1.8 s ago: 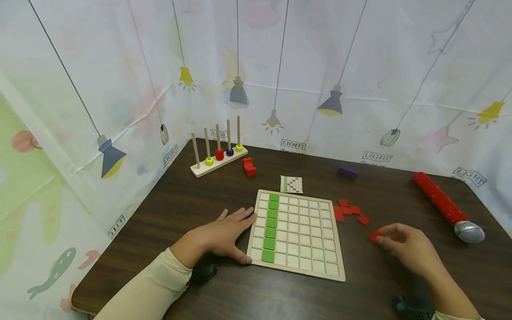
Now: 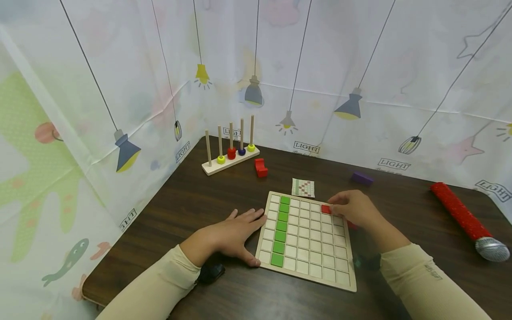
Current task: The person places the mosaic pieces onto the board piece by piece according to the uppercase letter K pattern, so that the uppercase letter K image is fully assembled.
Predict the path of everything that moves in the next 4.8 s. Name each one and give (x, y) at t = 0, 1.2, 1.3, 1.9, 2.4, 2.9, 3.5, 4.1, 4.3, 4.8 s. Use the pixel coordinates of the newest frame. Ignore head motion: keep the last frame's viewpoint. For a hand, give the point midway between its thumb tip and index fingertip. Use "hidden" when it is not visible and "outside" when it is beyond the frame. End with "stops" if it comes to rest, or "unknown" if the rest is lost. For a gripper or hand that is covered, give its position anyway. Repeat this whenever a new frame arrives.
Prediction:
red square mosaic tile: hidden (375, 228) (375, 227) (371, 225) (355, 218) (326, 215) (315, 216) stops
right hand: (335, 204) (383, 226) (382, 226) (378, 222) (360, 215) (334, 212) (324, 211) (327, 212) (337, 210) (366, 212)

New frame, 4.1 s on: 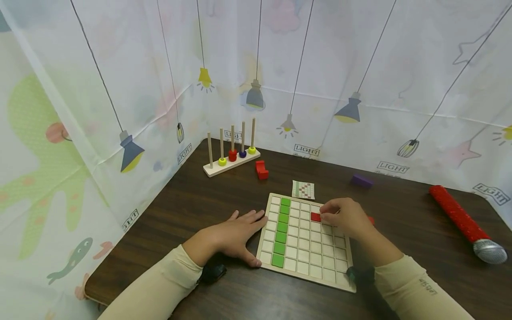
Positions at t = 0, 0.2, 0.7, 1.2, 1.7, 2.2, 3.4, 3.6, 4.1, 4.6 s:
red square mosaic tile: (371, 220) (371, 220) (370, 220) (369, 221) (367, 216) (336, 214) (305, 223) stops
right hand: (327, 213) (336, 212) (365, 213) (376, 220) (374, 213) (344, 211) (314, 220) (313, 220) (321, 218) (345, 215)

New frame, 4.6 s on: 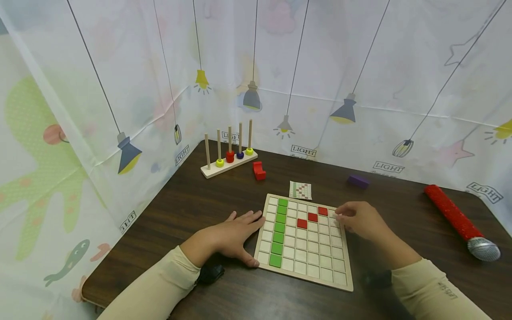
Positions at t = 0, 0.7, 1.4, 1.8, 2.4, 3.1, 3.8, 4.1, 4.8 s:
red square mosaic tile: hidden (347, 218) (348, 214) (333, 214) (296, 228) (290, 230) stops
right hand: (341, 215) (351, 217) (353, 215) (339, 212) (305, 227) (297, 227) (309, 223) (322, 220) (348, 220)

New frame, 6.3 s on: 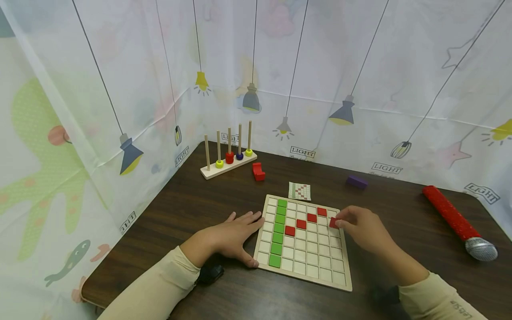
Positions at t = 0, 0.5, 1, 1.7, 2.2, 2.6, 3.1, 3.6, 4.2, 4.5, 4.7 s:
red square mosaic tile: (334, 223) (309, 236) (301, 241) stops
right hand: (342, 220) (318, 233) (310, 237) (309, 240) (314, 235) (330, 224) (353, 215) (355, 213) (359, 214) (361, 213) (362, 211)

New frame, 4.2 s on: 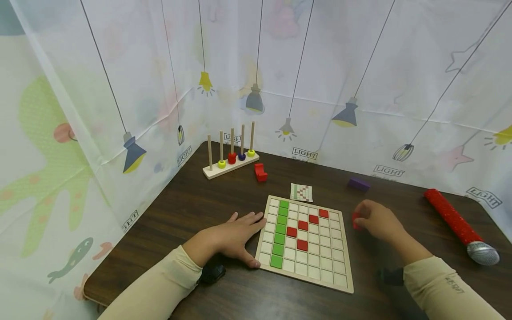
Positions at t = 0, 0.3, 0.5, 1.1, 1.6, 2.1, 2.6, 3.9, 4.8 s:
red square mosaic tile: (355, 216) (356, 216) (358, 216) (338, 223) (320, 248) (315, 256) stops
right hand: (361, 216) (363, 215) (364, 213) (344, 221) (326, 244) (322, 253) (320, 255) (350, 228) (364, 226)

